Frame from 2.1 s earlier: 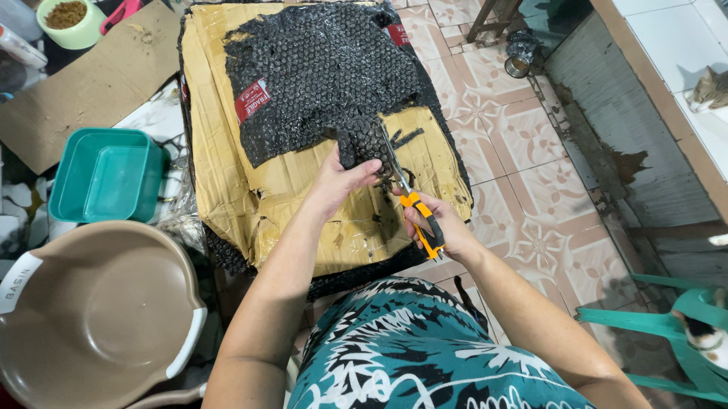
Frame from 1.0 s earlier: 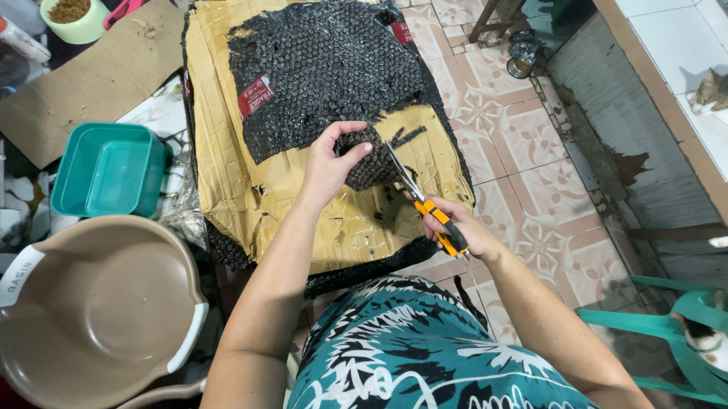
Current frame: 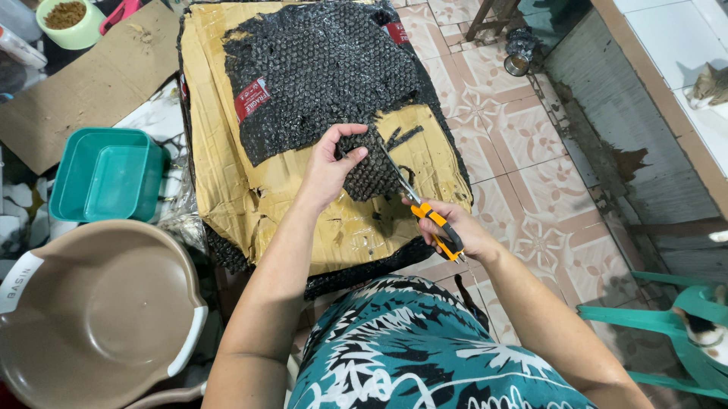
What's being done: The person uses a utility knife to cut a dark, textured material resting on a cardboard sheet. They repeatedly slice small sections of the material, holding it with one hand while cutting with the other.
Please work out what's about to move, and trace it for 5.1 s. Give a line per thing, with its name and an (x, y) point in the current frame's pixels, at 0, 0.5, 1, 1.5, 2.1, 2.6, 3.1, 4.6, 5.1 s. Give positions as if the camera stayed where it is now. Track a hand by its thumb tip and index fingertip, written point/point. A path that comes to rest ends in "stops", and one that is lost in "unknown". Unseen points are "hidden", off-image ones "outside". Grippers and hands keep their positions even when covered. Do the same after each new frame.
left hand: (366, 152)/(365, 131) (367, 156)/(367, 136) (372, 161)/(372, 138) (370, 153)/(365, 128) (370, 150)/(368, 134) (372, 151)/(369, 134) (377, 157)/(376, 139) (375, 151)/(372, 141) (377, 160)/(377, 148)
right hand: (417, 224)/(404, 202) (416, 221)/(401, 202) (416, 214)/(407, 213) (411, 219)/(402, 204) (412, 216)/(400, 198) (406, 217)/(397, 195) (410, 210)/(399, 192) stops

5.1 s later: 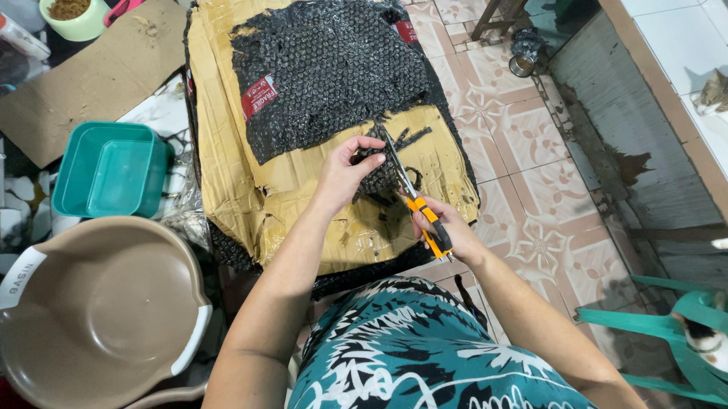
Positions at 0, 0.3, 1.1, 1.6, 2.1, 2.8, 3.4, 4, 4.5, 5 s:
orange and black scissors: (415, 201) (414, 201) (418, 199) (425, 193) (429, 172) (416, 183) (440, 145) (409, 196) stops
small black bubble wrap piece: (378, 169) (379, 170) (379, 178) (381, 169) (384, 170) (376, 187) (400, 170) (362, 131) (362, 138) (365, 139)
left hand: (382, 159)/(382, 148) (383, 160)/(384, 149) (387, 171)/(389, 159) (383, 163)/(382, 143) (388, 169)/(390, 144) (382, 160)/(380, 142) (401, 183)/(383, 132) (372, 144)/(367, 132) (372, 149)/(372, 131) (373, 149)/(371, 127)
right hand: (411, 212)/(408, 211) (412, 215)/(404, 197) (417, 210)/(407, 196) (426, 201)/(413, 186) (404, 188)/(422, 152) (395, 198)/(403, 164) (417, 157)/(431, 133) (405, 205)/(393, 193) stops

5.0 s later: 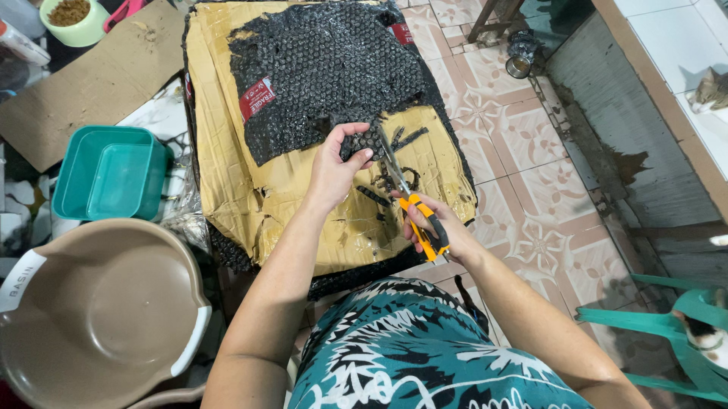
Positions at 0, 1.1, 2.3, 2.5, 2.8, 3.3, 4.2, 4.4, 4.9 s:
small black bubble wrap piece: (362, 142) (363, 149) (361, 161) (365, 160) (358, 161) (363, 165) (371, 162) stops
left hand: (369, 152)/(368, 130) (370, 161)/(368, 130) (368, 147)/(365, 117) (369, 153)/(370, 124) (361, 138)/(359, 123) (365, 148)/(364, 125) (374, 153)/(373, 129) stops
right hand: (408, 206)/(393, 195) (404, 206)/(391, 193) (414, 225)/(409, 198) (414, 223)/(410, 197) (412, 226)/(406, 198) (411, 225)/(400, 202) (403, 214)/(396, 209) (404, 214)/(395, 199) (406, 215)/(393, 202)

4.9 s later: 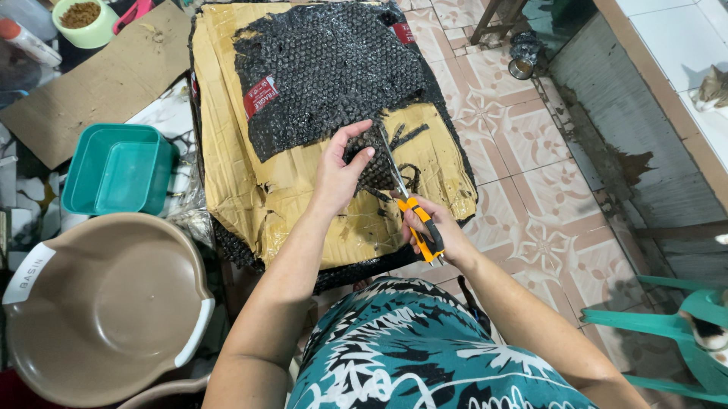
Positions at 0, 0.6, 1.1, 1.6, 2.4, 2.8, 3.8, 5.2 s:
small black bubble wrap piece: (371, 158) (376, 162) (360, 142) (366, 151) (370, 154) (370, 160) (370, 167) (368, 183)
left hand: (373, 151)/(370, 125) (385, 161)/(378, 132) (367, 146)/(347, 112) (371, 148)/(357, 118) (375, 157)/(367, 128) (377, 160)/(370, 132) (372, 152)/(368, 133) (373, 156)/(377, 159)
right hand: (407, 212)/(395, 199) (401, 210)/(397, 207) (413, 228)/(408, 195) (414, 220)/(404, 197) (412, 219)/(402, 201) (407, 225)/(398, 198) (407, 226)/(398, 200) (406, 219)/(399, 216)

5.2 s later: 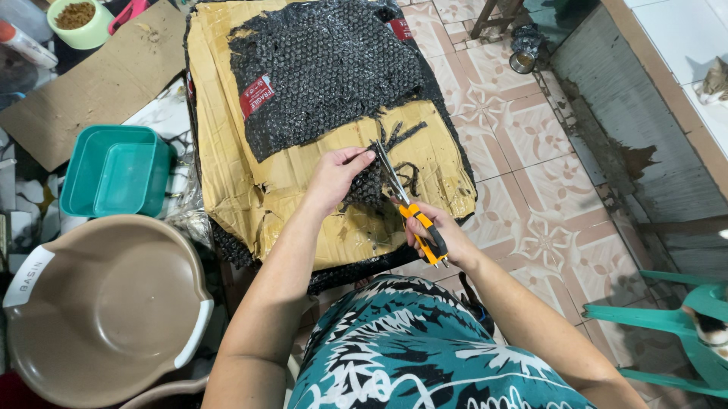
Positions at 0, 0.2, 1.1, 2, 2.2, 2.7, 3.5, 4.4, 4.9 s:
orange and black scissors: (408, 208) (407, 209) (421, 183) (428, 157) (410, 188) (405, 198) (403, 203) (403, 196) (403, 196)
small black bubble wrap piece: (366, 182) (365, 183) (377, 185) (375, 170) (346, 114) (350, 135) (350, 137) (364, 146) (365, 147)
left hand: (371, 155)/(375, 157) (372, 157)/(376, 159) (382, 153)/(380, 164) (374, 169)/(374, 142) (350, 141)/(360, 129) (367, 146)/(355, 122) (368, 149)/(358, 124) (381, 162)/(373, 134) (381, 165)/(375, 135)
right hand: (405, 218)/(398, 214) (403, 224)/(395, 206) (402, 202)/(412, 165) (420, 160)/(414, 151) (407, 195)/(395, 182) (402, 208)/(390, 194) (395, 213)/(393, 216) (399, 202)/(391, 203) (399, 203)/(397, 214)

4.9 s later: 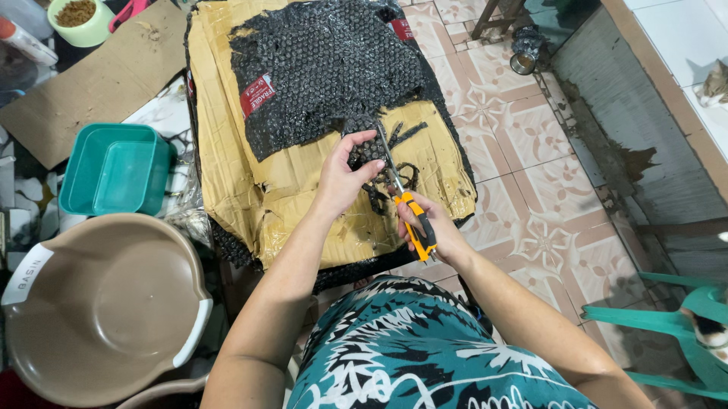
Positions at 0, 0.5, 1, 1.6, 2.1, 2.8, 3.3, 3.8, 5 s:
orange and black scissors: (403, 197) (403, 196) (409, 204) (414, 206) (412, 204) (411, 201) (411, 199) (408, 203) (405, 195)
small black bubble wrap piece: (365, 148) (369, 154) (367, 155) (364, 162) (370, 166) (376, 169) (378, 167) (368, 160) (374, 160)
left hand: (381, 165)/(375, 136) (383, 172)/(377, 144) (316, 115)/(322, 97) (362, 145)/(360, 127) (370, 148)/(367, 130) (376, 154)/(374, 135) (380, 159)/(380, 140) (368, 141)/(365, 119) (380, 152)/(377, 134)
right hand: (399, 203)/(396, 214) (399, 204)/(391, 193) (405, 220)/(396, 197) (413, 220)/(404, 200) (410, 216)/(408, 218) (408, 212)/(407, 218) (408, 208)/(402, 211) (404, 218)/(398, 203) (399, 205)/(394, 205)

